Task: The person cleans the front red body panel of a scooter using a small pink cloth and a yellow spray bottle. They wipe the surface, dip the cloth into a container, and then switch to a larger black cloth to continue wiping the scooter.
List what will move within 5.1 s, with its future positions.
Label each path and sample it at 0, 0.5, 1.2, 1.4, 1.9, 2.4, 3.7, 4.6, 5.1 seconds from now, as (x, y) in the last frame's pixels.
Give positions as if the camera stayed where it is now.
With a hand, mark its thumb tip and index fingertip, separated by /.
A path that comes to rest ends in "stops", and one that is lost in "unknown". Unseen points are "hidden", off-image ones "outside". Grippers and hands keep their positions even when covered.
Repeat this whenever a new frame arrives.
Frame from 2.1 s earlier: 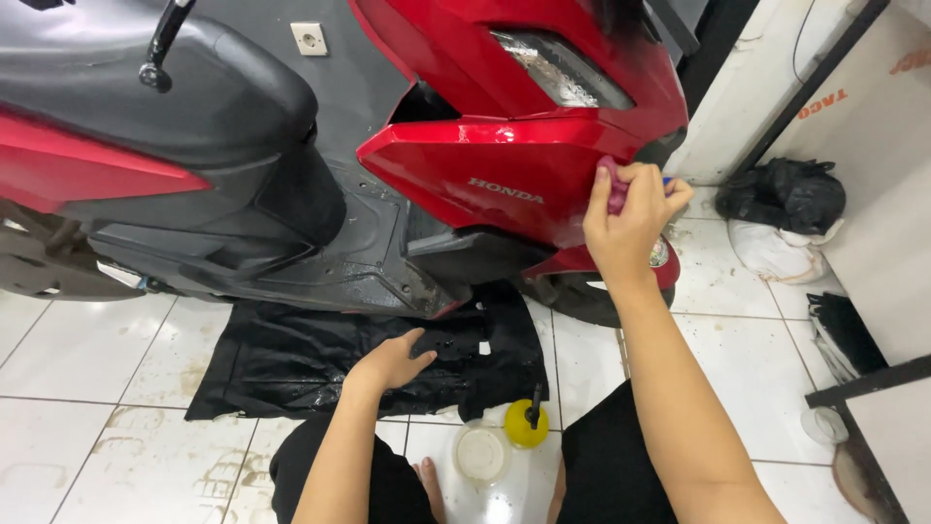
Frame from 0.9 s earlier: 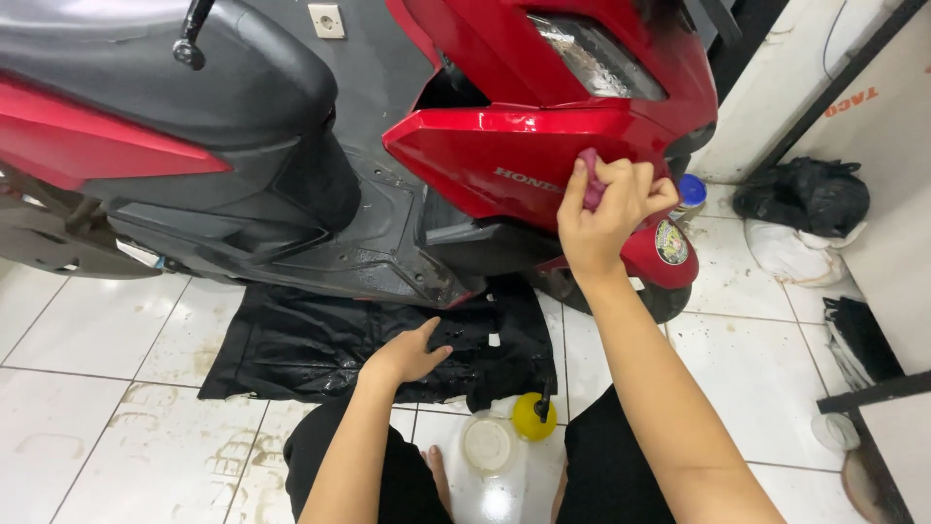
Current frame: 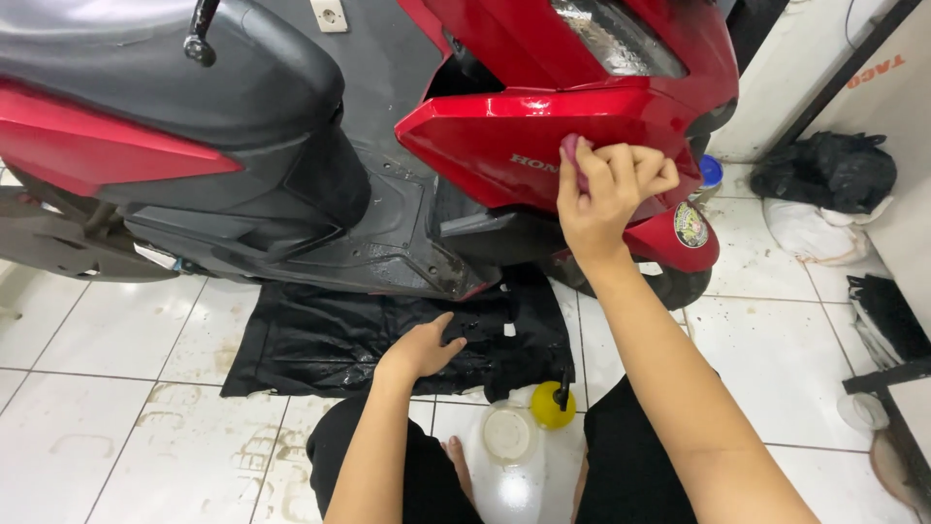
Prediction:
small pink cloth: (573, 157) (552, 144) (560, 161) (555, 158) (573, 168) (402, 133) (488, 178) (670, 158) (633, 174)
right hand: (568, 141)/(572, 147) (547, 164)/(552, 126) (543, 164)/(567, 130) (547, 153)/(555, 141) (562, 161)/(566, 157) (394, 126)/(399, 125) (495, 183)/(483, 181) (649, 144)/(667, 126) (610, 170)/(627, 152)

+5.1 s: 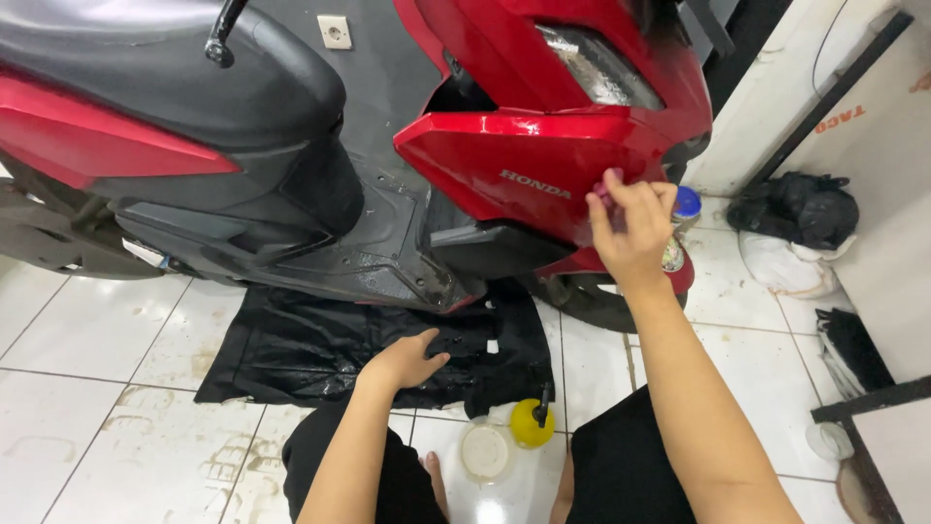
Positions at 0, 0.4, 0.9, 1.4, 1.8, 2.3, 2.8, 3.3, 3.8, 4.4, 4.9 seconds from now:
small pink cloth: (610, 195) (611, 187) (633, 181) (657, 186) (654, 198) (672, 212) (614, 240) (570, 242) (576, 215) (524, 225) (523, 202)
left hand: (444, 354)/(433, 332) (442, 352)/(432, 330) (452, 355)/(440, 333) (463, 352)/(452, 329) (459, 352)/(448, 330) (462, 354)/(453, 330) (459, 352)/(450, 329) (453, 353)/(442, 331) (455, 354)/(445, 331) (449, 353)/(440, 329) (447, 355)/(438, 331)
right hand: (589, 191)/(605, 175) (598, 186)/(606, 169) (625, 185)/(636, 162) (648, 192)/(661, 184) (646, 206)/(655, 200) (666, 217)/(674, 213) (606, 246)/(612, 244) (570, 242)/(568, 250) (574, 217)/(574, 224) (524, 226)/(523, 238) (527, 204)/(516, 205)

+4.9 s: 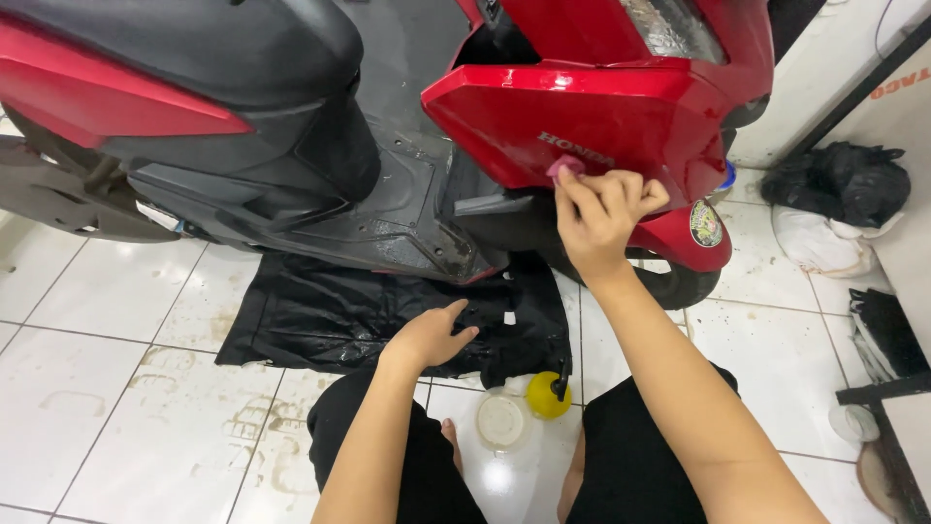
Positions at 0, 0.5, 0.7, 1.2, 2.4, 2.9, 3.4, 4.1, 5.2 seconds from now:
small pink cloth: (564, 169) (524, 177) (527, 169) (471, 141) (409, 87) (653, 93) (515, 78) (583, 91) (686, 103)
left hand: (472, 329)/(462, 303) (468, 331)/(458, 305) (468, 332)/(459, 305) (465, 332)/(455, 307) (459, 332)/(445, 304) stops
right hand: (569, 171)/(557, 172) (534, 164)/(527, 176) (536, 161)/(534, 167) (476, 148)/(467, 145) (422, 93)/(423, 92) (648, 95)/(647, 84) (509, 81)/(511, 68) (573, 79)/(568, 69) (682, 88)/(682, 78)

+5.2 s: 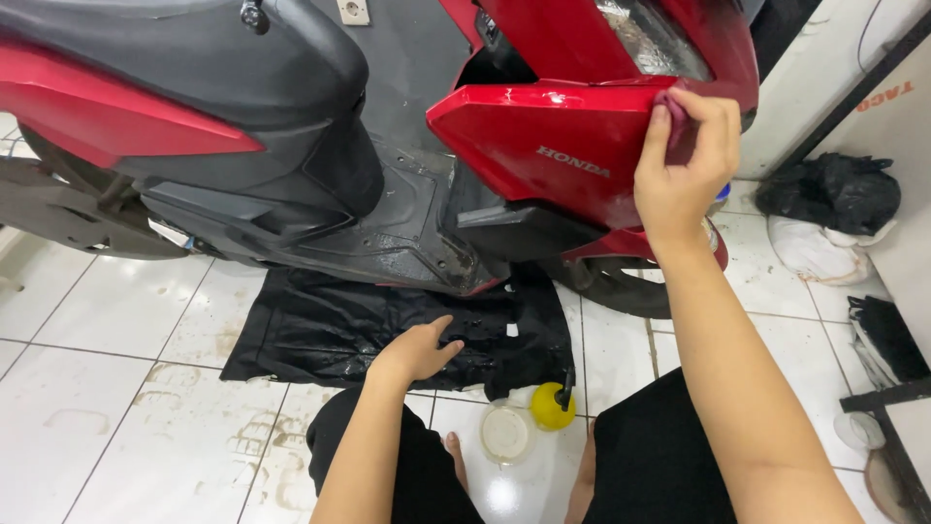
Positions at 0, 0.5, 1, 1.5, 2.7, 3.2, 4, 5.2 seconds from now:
small pink cloth: (673, 116) (607, 37) outside outside outside outside outside outside
left hand: (459, 342)/(447, 315) (460, 343)/(447, 317) (461, 341)/(448, 316) (464, 340)/(450, 316) (459, 341)/(446, 318) (480, 312)/(477, 292) (477, 329)/(467, 307) (475, 335)/(463, 313)

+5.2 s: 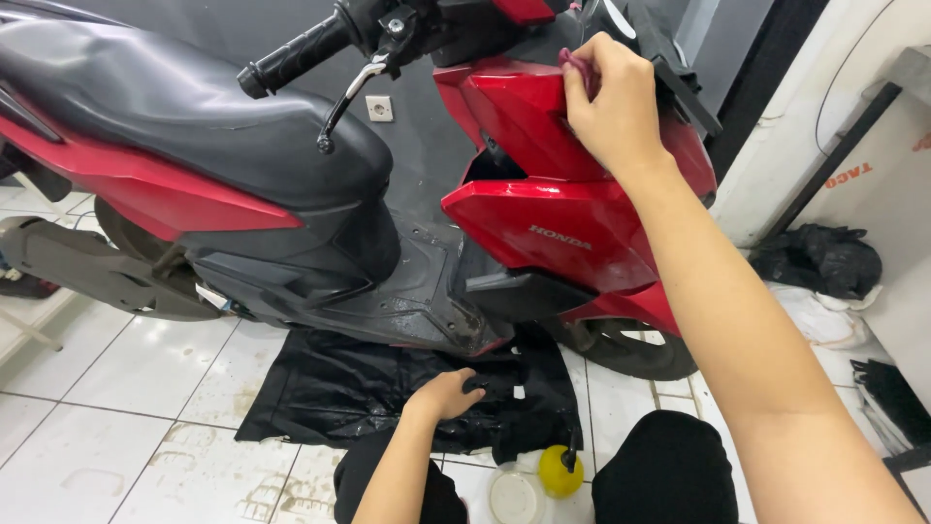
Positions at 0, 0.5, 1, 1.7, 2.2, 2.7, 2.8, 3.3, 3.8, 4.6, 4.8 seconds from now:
small pink cloth: (577, 67) (552, 74) (541, 84) (562, 78) (542, 81) (504, 85) (508, 81) (536, 120) (496, 103) (553, 167) (560, 184)
right hand: (567, 65)/(570, 75) (551, 89)/(552, 84) (538, 88)/(534, 77) (558, 73)/(550, 64) (539, 78)/(532, 69) (507, 83)/(496, 79) (506, 80)/(496, 74) (532, 133)/(527, 122) (493, 110)/(490, 109) (552, 172)/(545, 170) (555, 186)/(556, 182)

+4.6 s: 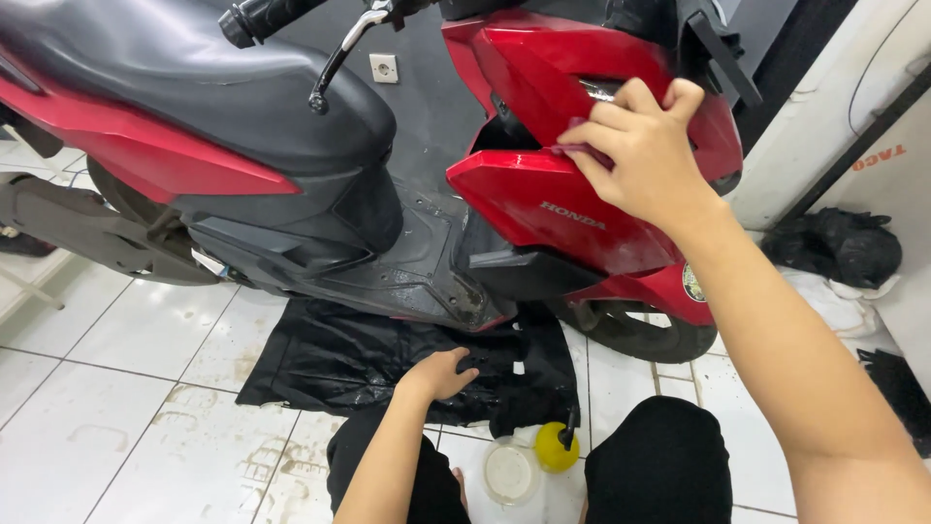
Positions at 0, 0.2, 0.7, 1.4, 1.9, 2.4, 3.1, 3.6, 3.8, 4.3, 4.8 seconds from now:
small pink cloth: (573, 137) (579, 156) (524, 155) (510, 166) (518, 212) (533, 211) (509, 366) (512, 466) stops
left hand: (476, 370)/(464, 349) (473, 370)/(464, 352) (470, 369)/(461, 352) (476, 372)/(466, 352) (469, 372)/(460, 354) (472, 372)/(462, 353) (469, 378)/(470, 355) (501, 384)/(511, 368) (510, 391)/(508, 380) (506, 430)/(505, 424) (507, 414)/(502, 418)
right hand: (572, 143)/(564, 140) (574, 158)/(576, 154) (525, 154)/(527, 150) (506, 171)/(508, 165) (527, 217)/(508, 216) (547, 215)/(520, 209) (504, 365)/(503, 359) (518, 467)/(508, 466) (524, 472)/(516, 469) (517, 476)/(514, 469) (516, 471)/(512, 466)

